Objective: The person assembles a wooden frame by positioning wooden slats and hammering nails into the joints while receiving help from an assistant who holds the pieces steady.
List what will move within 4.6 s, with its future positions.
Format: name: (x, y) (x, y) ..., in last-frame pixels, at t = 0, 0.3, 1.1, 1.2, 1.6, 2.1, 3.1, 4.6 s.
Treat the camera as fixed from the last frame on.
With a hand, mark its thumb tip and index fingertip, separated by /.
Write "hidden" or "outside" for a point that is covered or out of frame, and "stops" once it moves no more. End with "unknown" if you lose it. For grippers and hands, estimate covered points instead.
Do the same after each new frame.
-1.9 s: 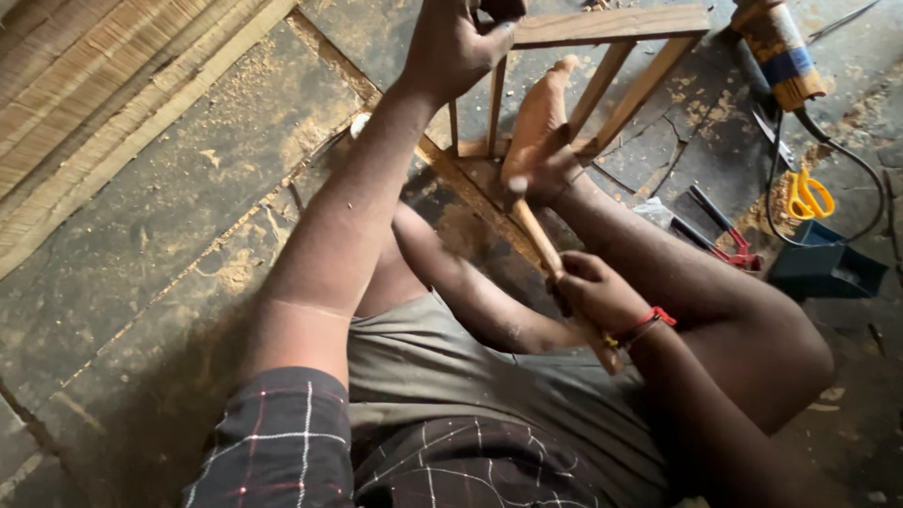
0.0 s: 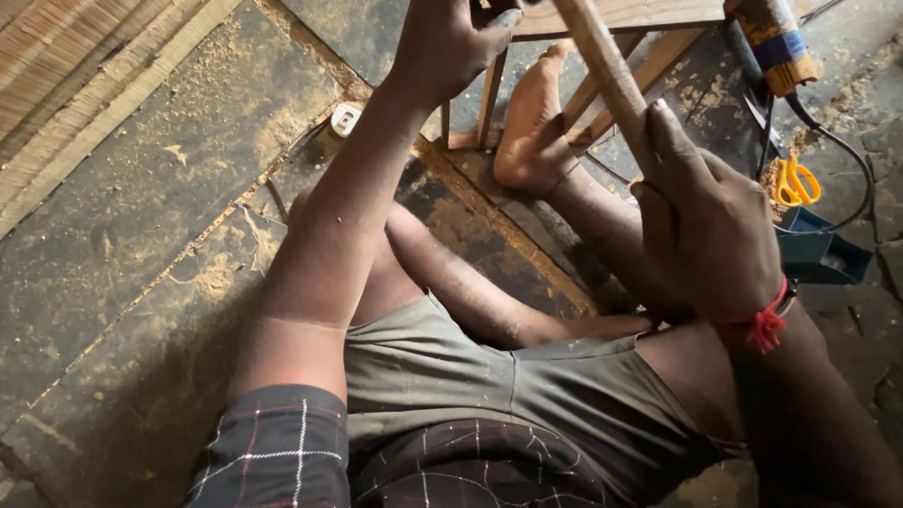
wooden-handled hammer: (614, 78) (615, 74) (531, 305) (536, 310) (553, 323) (553, 323) (553, 323) (689, 129)
wooden slatted frame: (564, 73) (558, 71) (564, 85) (565, 86) (567, 91) (572, 88) (572, 93) (571, 80)
right hand: (636, 179)/(652, 100) (639, 176)/(653, 95) (555, 352)/(550, 324) (556, 342)/(551, 322) (515, 124)/(528, 79) (507, 98)/(505, 69) (512, 91)/(510, 73) (703, 276)/(730, 201)

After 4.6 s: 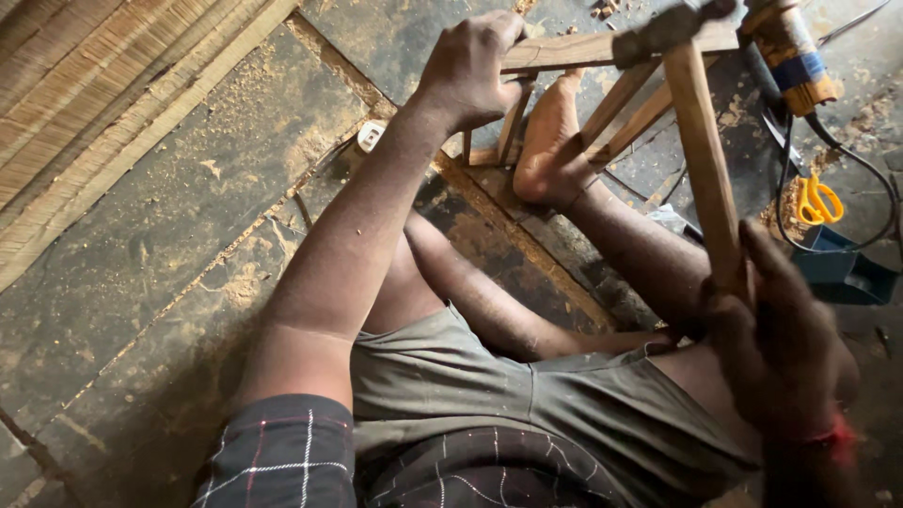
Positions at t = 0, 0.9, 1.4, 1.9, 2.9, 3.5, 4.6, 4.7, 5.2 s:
wooden-handled hammer: (703, 148) (659, 87) (682, 82) (641, 92) (616, 100) (674, 67) (626, 102) (640, 80) (608, 102)
left hand: (512, 72)/(511, 49) (509, 69)/(514, 35) stops
right hand: (717, 293)/(744, 220) (704, 211)/(710, 148) (700, 201)/(708, 153) (689, 210)/(700, 154) (671, 204)/(671, 145) (698, 198)/(714, 135) (678, 220)/(685, 165) (678, 213)/(691, 161) (663, 201)/(666, 148)

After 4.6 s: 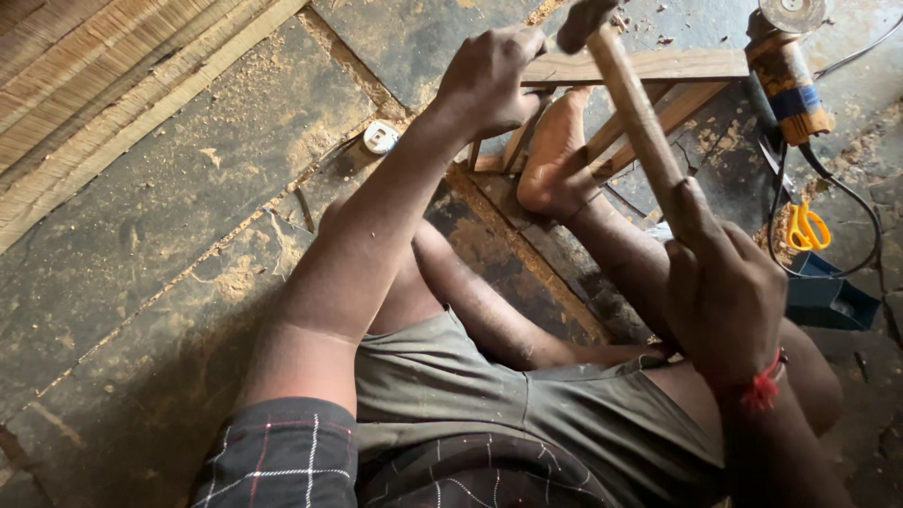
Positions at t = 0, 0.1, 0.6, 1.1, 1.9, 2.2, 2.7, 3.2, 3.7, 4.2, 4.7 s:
wooden-handled hammer: (645, 127) (661, 107) (628, 125) (633, 114) (631, 116) (613, 122) (664, 134) (642, 174) (642, 110) (610, 134) (572, 287)
wooden slatted frame: (593, 111) (592, 109) (591, 112) (588, 111) (580, 104) (588, 100) (580, 101) (585, 104) (583, 102) (575, 98) (557, 121)
left hand: (523, 87)/(528, 50) (521, 86)/(528, 52) (517, 85)/(527, 55) (495, 83)/(522, 60) (490, 75)/outside (485, 70)/outside (526, 89)/(529, 28) (521, 56)/(530, 35) (522, 31)/outside (513, 28)/(518, 8) (690, 180)/(693, 188)
right hand: (685, 242)/(696, 190) (686, 236)/(702, 187) (672, 223)/(679, 173) (678, 215)/(676, 156) (664, 225)/(673, 164) (647, 234)/(651, 176) (669, 258)/(690, 209) (652, 293)/(677, 255) (662, 232)/(678, 173) (623, 258)/(639, 210) (586, 350)/(593, 313)

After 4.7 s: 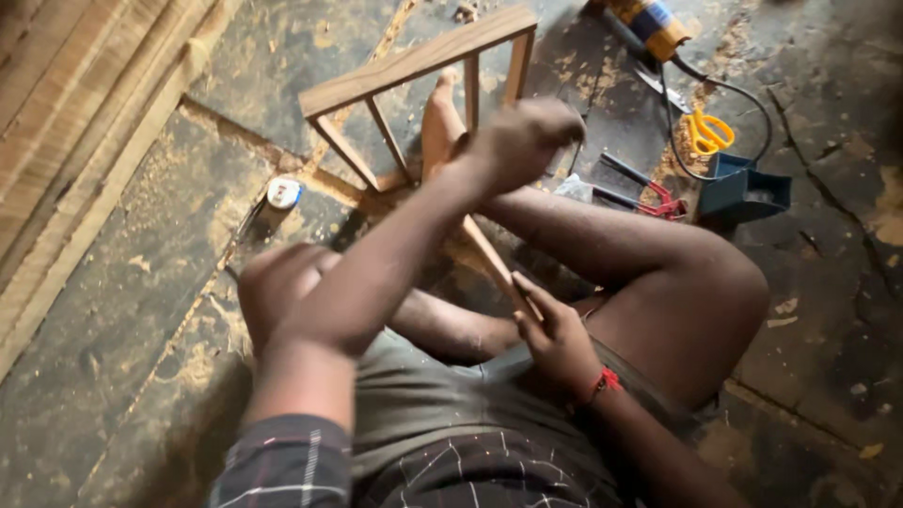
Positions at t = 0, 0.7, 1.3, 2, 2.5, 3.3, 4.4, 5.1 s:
wooden-handled hammer: (491, 261) (502, 313) (504, 318) (489, 309) (492, 311) (500, 311) (474, 287) (459, 280)
left hand: (560, 131)/(566, 137) (585, 169)/(589, 164) (568, 167)/(565, 164) (571, 164)/(568, 162) (574, 161)/(572, 153) (562, 162)/(560, 166) (535, 207)/(539, 201) (414, 429)/(424, 425)
right hand: (520, 315)/(518, 279) (515, 333)/(496, 301) (510, 339)/(495, 303) (496, 334)/(492, 301) (491, 335)/(485, 296) (499, 338)/(494, 297) (493, 331)/(490, 285) (492, 321)/(487, 295)

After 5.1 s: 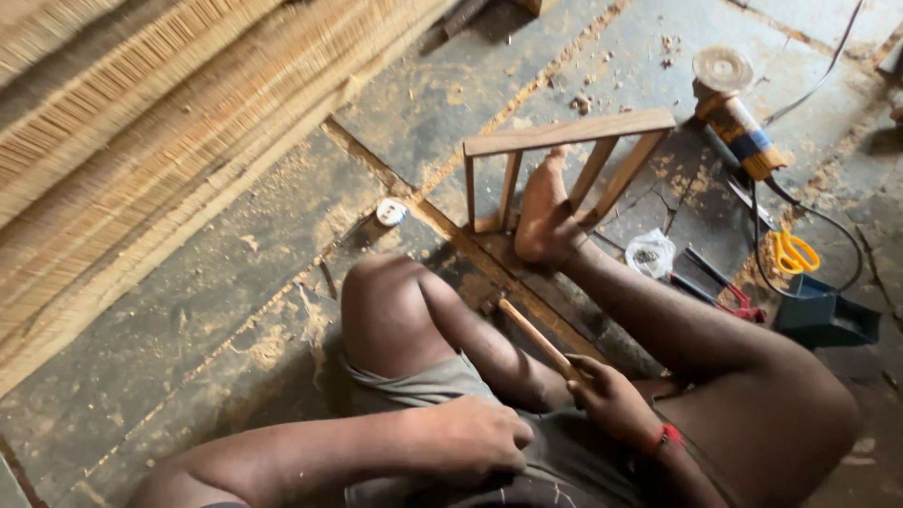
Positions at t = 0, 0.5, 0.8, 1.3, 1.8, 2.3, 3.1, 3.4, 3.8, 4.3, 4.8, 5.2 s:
wooden-handled hammer: (540, 343) (563, 313) (562, 315) (566, 319) (606, 242) (604, 148) (584, 166) (585, 165) (579, 162) (604, 153) (616, 129) (601, 152)
left hand: (497, 471)/(506, 470) (514, 341)/(517, 345) (556, 370)/(558, 374) (557, 302)/(562, 301) (518, 134)/(523, 121) (518, 125)/(518, 116) (516, 125)/(500, 103) (518, 127)/(502, 104) (485, 120)/(486, 66) stops
right hand: (569, 388)/(564, 363) (580, 364)/(579, 340) (573, 350)/(572, 327) (578, 360)/(577, 336) (636, 349)/(648, 296) (659, 249)/(664, 193) (638, 253)/(637, 200) (642, 244)/(641, 192) (638, 238)/(638, 188) (648, 245)/(642, 196) (635, 242)/(639, 198) (638, 243)/(638, 200)

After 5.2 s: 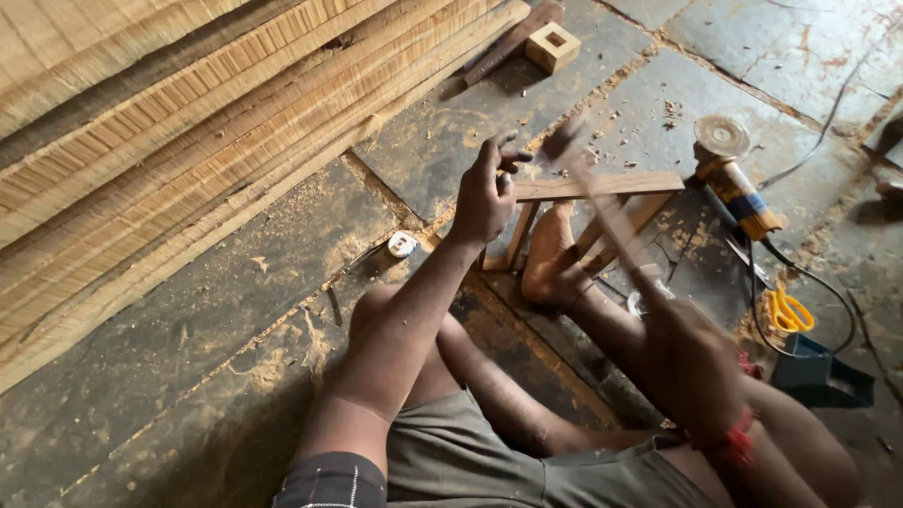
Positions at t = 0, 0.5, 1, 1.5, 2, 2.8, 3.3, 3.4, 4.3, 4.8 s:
wooden-handled hammer: (614, 226) (593, 226) (643, 209) (583, 243) (664, 213) (658, 188) (591, 226) (591, 227) (613, 199) (596, 210)
left hand: (506, 178)/(511, 136) (505, 177)/(505, 132) (503, 175)/(502, 133) (508, 172)/(499, 132) (494, 177)/(501, 160) (501, 178)/(496, 150) stops
right hand: (645, 315)/(646, 274) (637, 316)/(635, 271) (655, 319)/(660, 277) (630, 322)/(628, 277) (657, 289)/(671, 237) (641, 258)/(657, 202) (626, 272)/(630, 214) (609, 280)/(612, 225) (629, 265)/(630, 207) (633, 271)/(623, 209)

